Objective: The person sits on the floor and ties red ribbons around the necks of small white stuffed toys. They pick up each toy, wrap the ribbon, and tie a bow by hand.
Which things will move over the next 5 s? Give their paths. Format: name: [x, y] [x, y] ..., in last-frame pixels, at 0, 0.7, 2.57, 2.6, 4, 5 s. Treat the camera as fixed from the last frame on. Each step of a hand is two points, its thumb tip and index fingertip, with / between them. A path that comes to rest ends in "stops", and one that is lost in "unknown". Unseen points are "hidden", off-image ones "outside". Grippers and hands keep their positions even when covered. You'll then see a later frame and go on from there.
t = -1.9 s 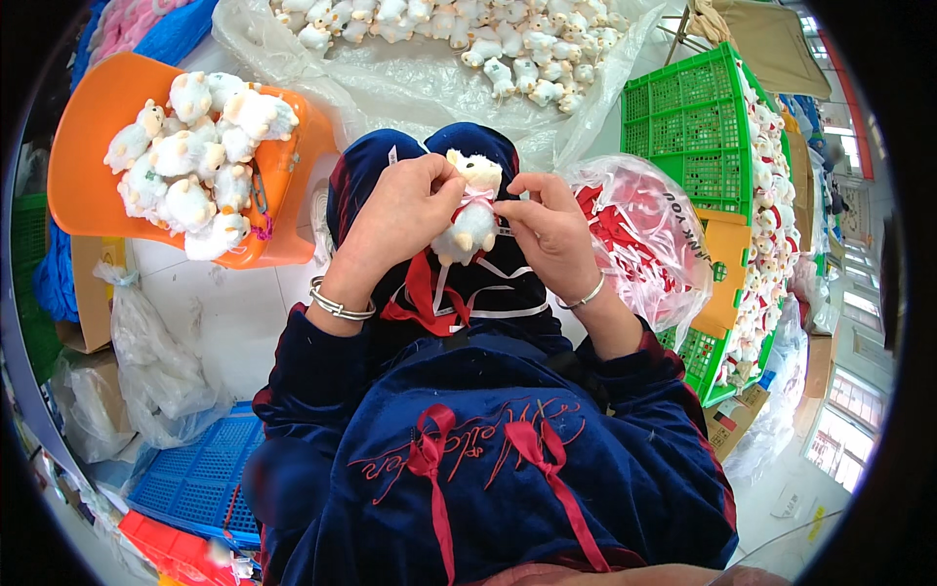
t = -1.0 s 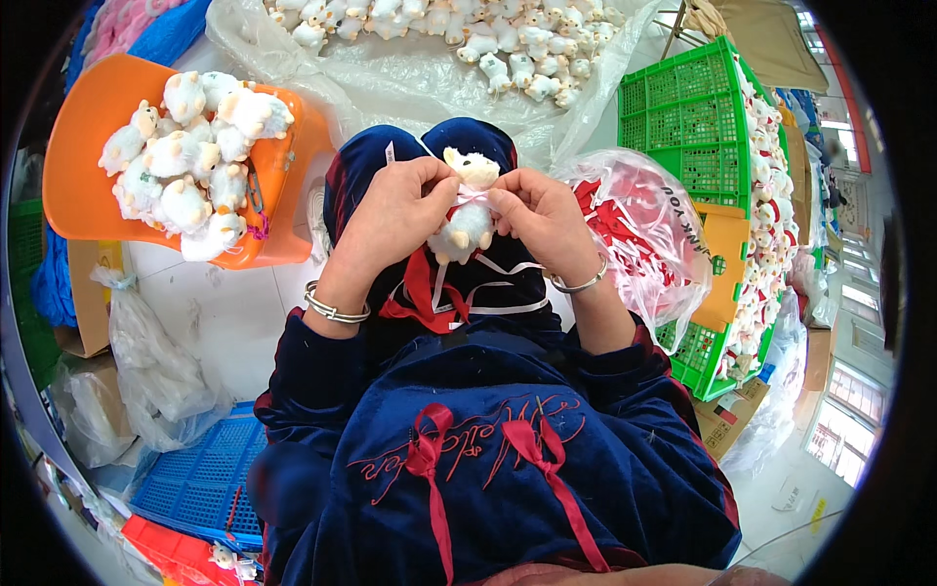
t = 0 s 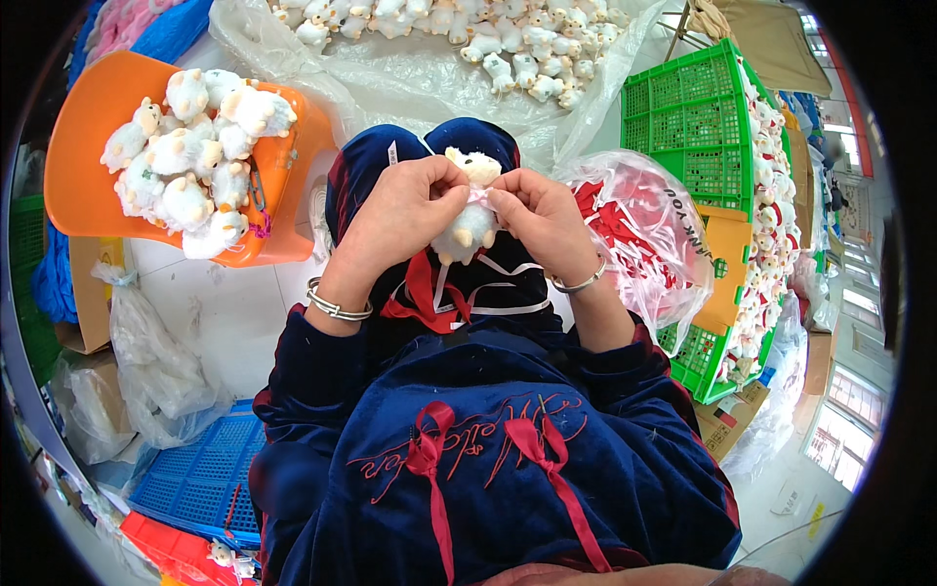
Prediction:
red cape with pale pink ribbon ties: [479, 195] [474, 200] [479, 199] [479, 199] [466, 208] [462, 205]
left hand: [464, 192]/[457, 194] [451, 191]/[452, 192] [465, 195]/[459, 196] [465, 196]/[459, 196] [442, 200]/[442, 208] [463, 211]/[442, 212]
right hand: [492, 197]/[486, 198] [498, 194]/[496, 195] [493, 199]/[505, 190] [492, 201]/[504, 194] [489, 196]/[479, 203] [475, 206]/[471, 207]

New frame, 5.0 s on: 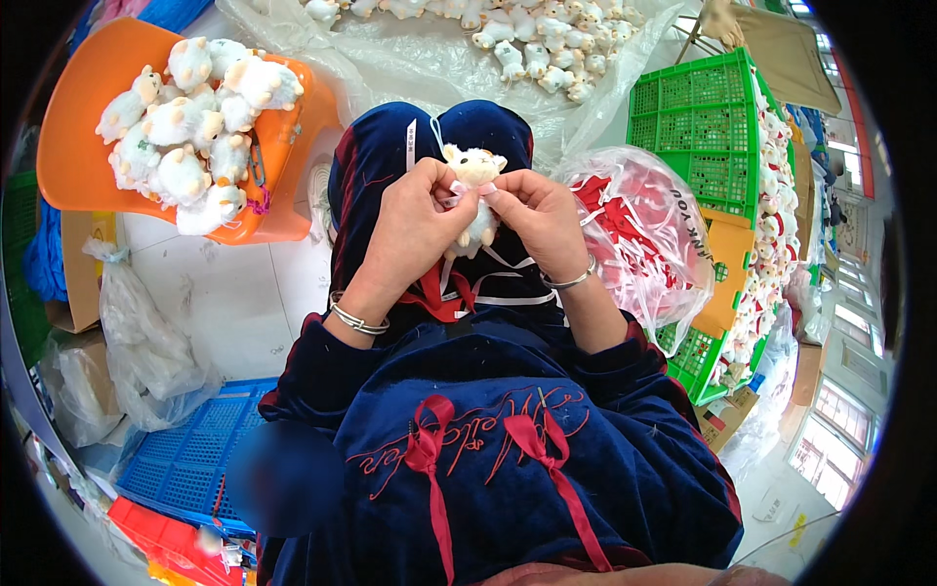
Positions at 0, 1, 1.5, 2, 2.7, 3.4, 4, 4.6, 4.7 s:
small white plush alpaca: [473, 201] [477, 199] [480, 200] [481, 200] [479, 204] [486, 206] [490, 206] stops
red cape with pale pink ribbon ties: [473, 189] [481, 187] [481, 188] [480, 188] [483, 195] [498, 199] stops
left hand: [474, 196]/[451, 195] [467, 194]/[463, 194] [478, 196]/[473, 195] [473, 193]/[471, 189] [468, 186]/[465, 195] [483, 192]/[474, 199] stops
right hand: [487, 191]/[481, 192] [499, 190]/[496, 185] [495, 198]/[496, 192] [487, 201]/[489, 201] [509, 207]/[512, 198] [511, 216]/[521, 214] [513, 210]/[507, 200] [507, 201]/[501, 216] [508, 201]/[501, 222]

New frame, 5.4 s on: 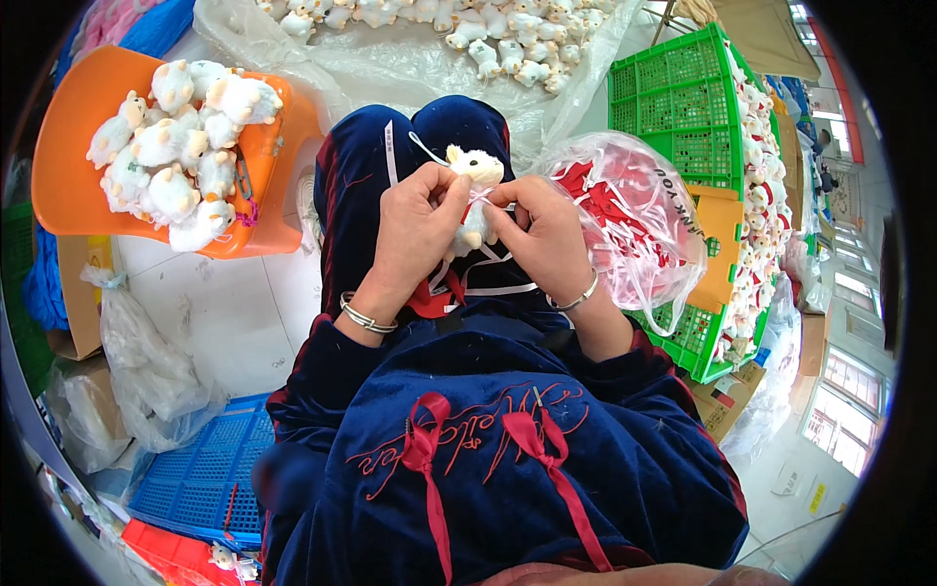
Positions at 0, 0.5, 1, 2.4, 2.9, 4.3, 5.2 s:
left hand: [465, 181]/[459, 195] [466, 183]/[459, 195] [471, 189]/[464, 201] [471, 198]/[445, 188] [450, 182]/[443, 184] [368, 173]/[372, 159] [203, 136]/[190, 98]
right hand: [493, 211]/[499, 204] [485, 207]/[485, 219] [495, 200]/[499, 191] [489, 188]/[485, 207] [510, 174]/[489, 199] [629, 202]/[626, 205] [455, 171]/[451, 160]

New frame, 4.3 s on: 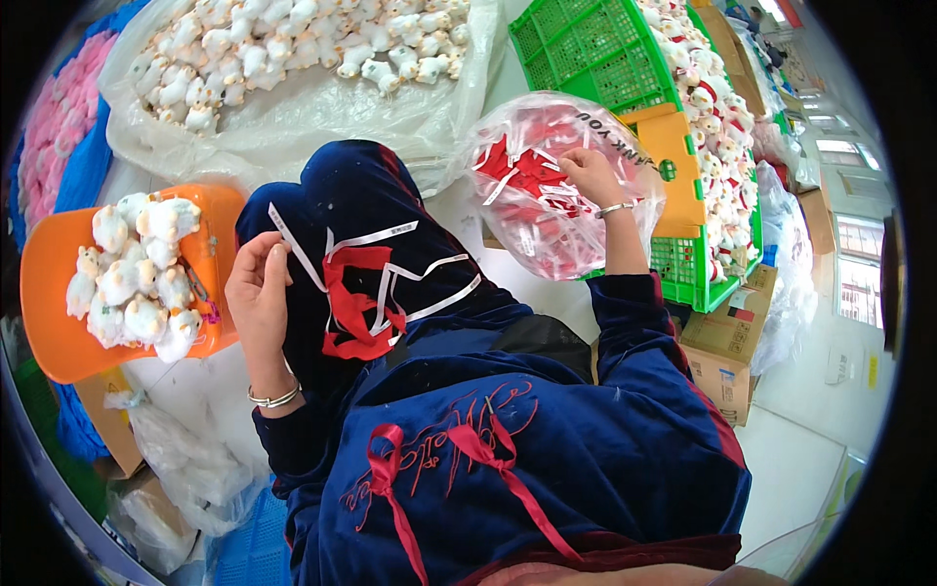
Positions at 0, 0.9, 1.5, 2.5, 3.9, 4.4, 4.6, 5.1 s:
small white plush alpaca: [168, 218] [168, 218] [148, 199] [258, 187] [272, 302] [345, 257] [346, 281] [347, 282]
red cape with pale pink ribbon ties: [348, 270] [348, 270] [348, 270] [348, 270] [346, 249] [374, 212] [384, 222] [388, 222]
left hand: [278, 249]/[279, 234] [148, 265]/[124, 240] [165, 214]/[144, 180] [236, 198]/[237, 171] [245, 317]/[270, 250] [340, 257]/[344, 236] [336, 275]/[341, 252] [338, 279]/[344, 252]
right hand: [560, 159]/[560, 162] [345, 217]/[340, 208] [347, 209]/[342, 199] [322, 210]/[299, 158] [385, 161]/[384, 174] [404, 146]/[402, 159] [425, 150]/[418, 144] [410, 197]/[416, 190]

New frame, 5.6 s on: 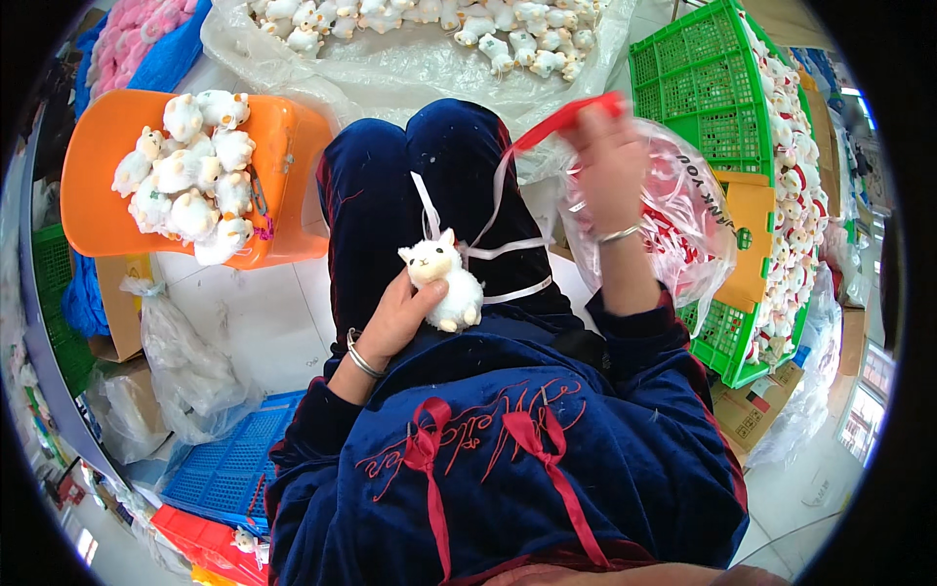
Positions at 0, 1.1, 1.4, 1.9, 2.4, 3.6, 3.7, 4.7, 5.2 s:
small white plush alpaca: [442, 281] [437, 316] [420, 296] [450, 301] [462, 313] [414, 177] stops
red cape with pale pink ribbon ties: [564, 119] [513, 294] [463, 290] hidden hidden [450, 168] [450, 168] [440, 173] [414, 165]
left hand: [440, 281]/[446, 256] [446, 339]/[423, 269] [411, 302]/[410, 253] [439, 306]/[442, 254] [458, 325]/[454, 294] [419, 181]/[403, 186] [419, 182]/[401, 187] [411, 192]/[379, 202] [396, 182]/[393, 182]
right hand: [593, 111]/[587, 105] [470, 287]/[465, 282] [486, 319]/[492, 310] [454, 276]/[451, 272] [487, 303]/[469, 297] [422, 199]/[453, 171] [422, 199]/[455, 171] [432, 176]/[436, 170] [425, 158]/[432, 153]

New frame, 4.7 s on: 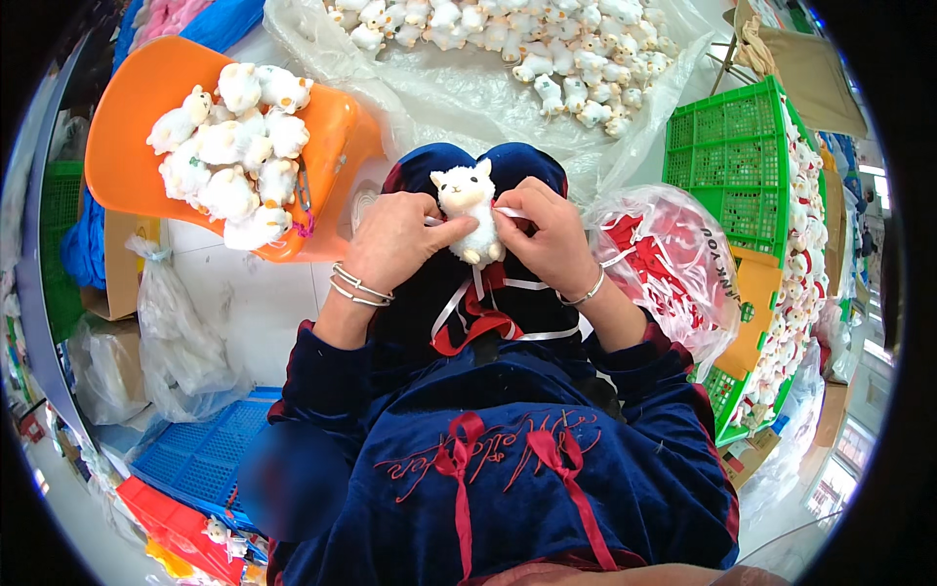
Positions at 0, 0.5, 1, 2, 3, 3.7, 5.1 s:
red cape with pale pink ribbon ties: [502, 212] [478, 199] [482, 189] [479, 186] [474, 194] [484, 184] [479, 188]
left hand: [472, 225]/[433, 226] [460, 212]/[453, 211] [478, 199]/[476, 186] [483, 192]/[479, 185] [480, 195]/[478, 187] [480, 194]/[480, 182] [469, 204]/[468, 198]
right hand: [497, 215]/[502, 210] [493, 196]/[500, 192] [490, 201]/[489, 193] [497, 172]/[489, 164] [514, 168]/[491, 139] [509, 139]/[513, 166] [511, 140]/[511, 171]

